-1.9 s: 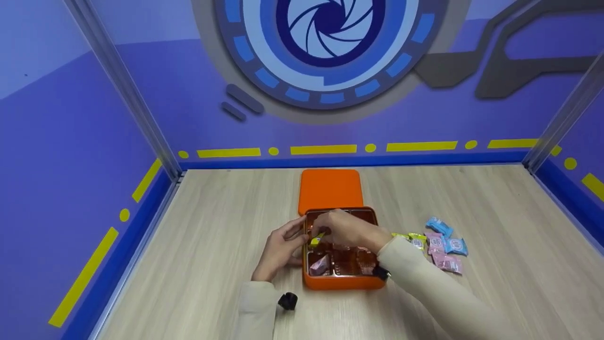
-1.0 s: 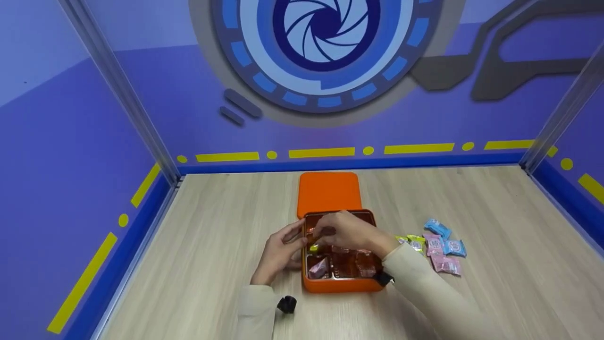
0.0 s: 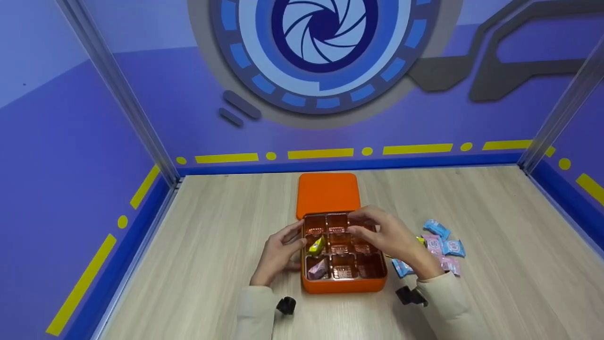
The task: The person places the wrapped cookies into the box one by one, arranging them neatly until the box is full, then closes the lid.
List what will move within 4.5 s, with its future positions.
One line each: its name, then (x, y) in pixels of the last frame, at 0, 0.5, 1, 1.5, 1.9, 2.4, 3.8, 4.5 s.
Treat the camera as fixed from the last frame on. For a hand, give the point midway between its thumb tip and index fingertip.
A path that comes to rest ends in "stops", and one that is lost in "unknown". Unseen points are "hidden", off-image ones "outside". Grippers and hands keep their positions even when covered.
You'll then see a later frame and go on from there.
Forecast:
right hand: (351, 227) (375, 220) (387, 217) (392, 219) (394, 220) (396, 224) (399, 238) (396, 245)

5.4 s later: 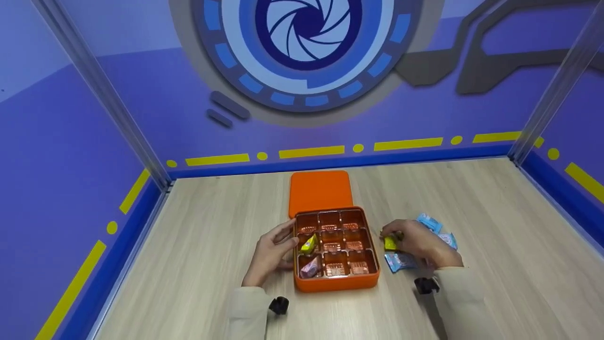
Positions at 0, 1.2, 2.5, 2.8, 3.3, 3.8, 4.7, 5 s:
yellow wrapped cookie: (391, 243) (388, 241) (386, 227) (386, 226) (383, 220) (382, 217) (372, 220) (364, 223)
right hand: (391, 243) (391, 243) (388, 232) (387, 232) (386, 226) (385, 223) (374, 225) (367, 226)

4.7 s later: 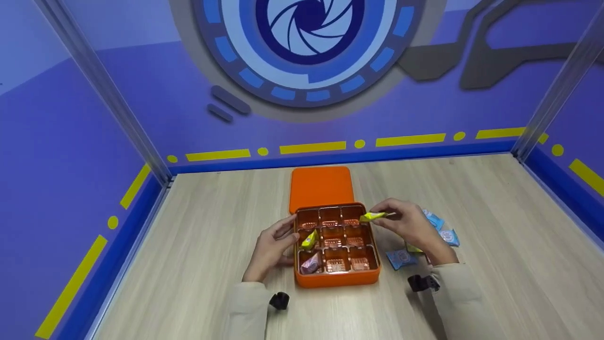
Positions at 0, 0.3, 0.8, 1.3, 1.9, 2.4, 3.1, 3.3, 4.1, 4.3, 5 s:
yellow wrapped cookie: (373, 216) (365, 219) (356, 223) (346, 228) (339, 232) (338, 230) (334, 234) (333, 235) (332, 240) stops
right hand: (375, 221) (368, 222) (359, 226) (349, 232) (342, 235) (340, 234) (338, 239) (337, 239) (335, 238) (335, 237) (340, 229)

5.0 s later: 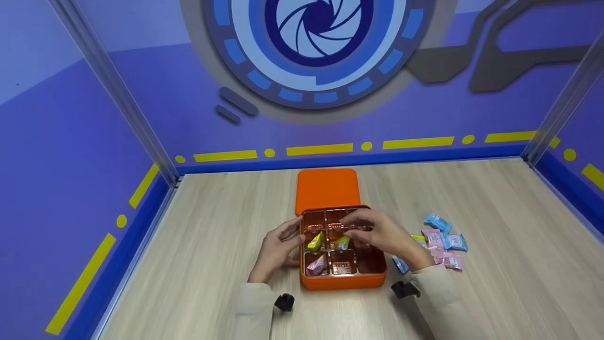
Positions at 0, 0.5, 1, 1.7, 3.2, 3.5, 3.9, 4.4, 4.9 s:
right hand: (346, 232) (356, 226) (367, 224) (383, 233) (407, 265) (406, 267) (408, 269) (403, 268) (401, 260)

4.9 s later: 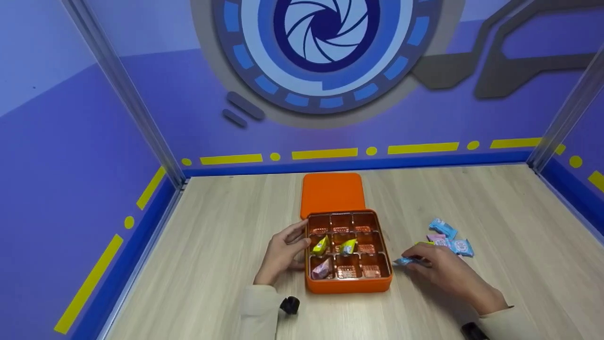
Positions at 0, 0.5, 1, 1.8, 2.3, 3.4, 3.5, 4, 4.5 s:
blue wrapped cookie: (406, 262) (407, 252) (406, 240) (391, 230) (380, 226) (355, 218) (353, 217) (343, 214) (334, 212)
right hand: (407, 265) (409, 257) (406, 247) (390, 235) (379, 231) (357, 222) (355, 221) (346, 217) (336, 215)

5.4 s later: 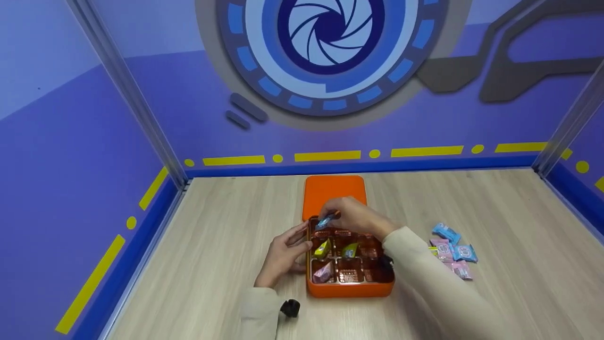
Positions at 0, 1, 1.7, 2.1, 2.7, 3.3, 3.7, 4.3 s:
right hand: (326, 225) (322, 230) (322, 231) (321, 230) (333, 227) (354, 230) (373, 232) (404, 238)

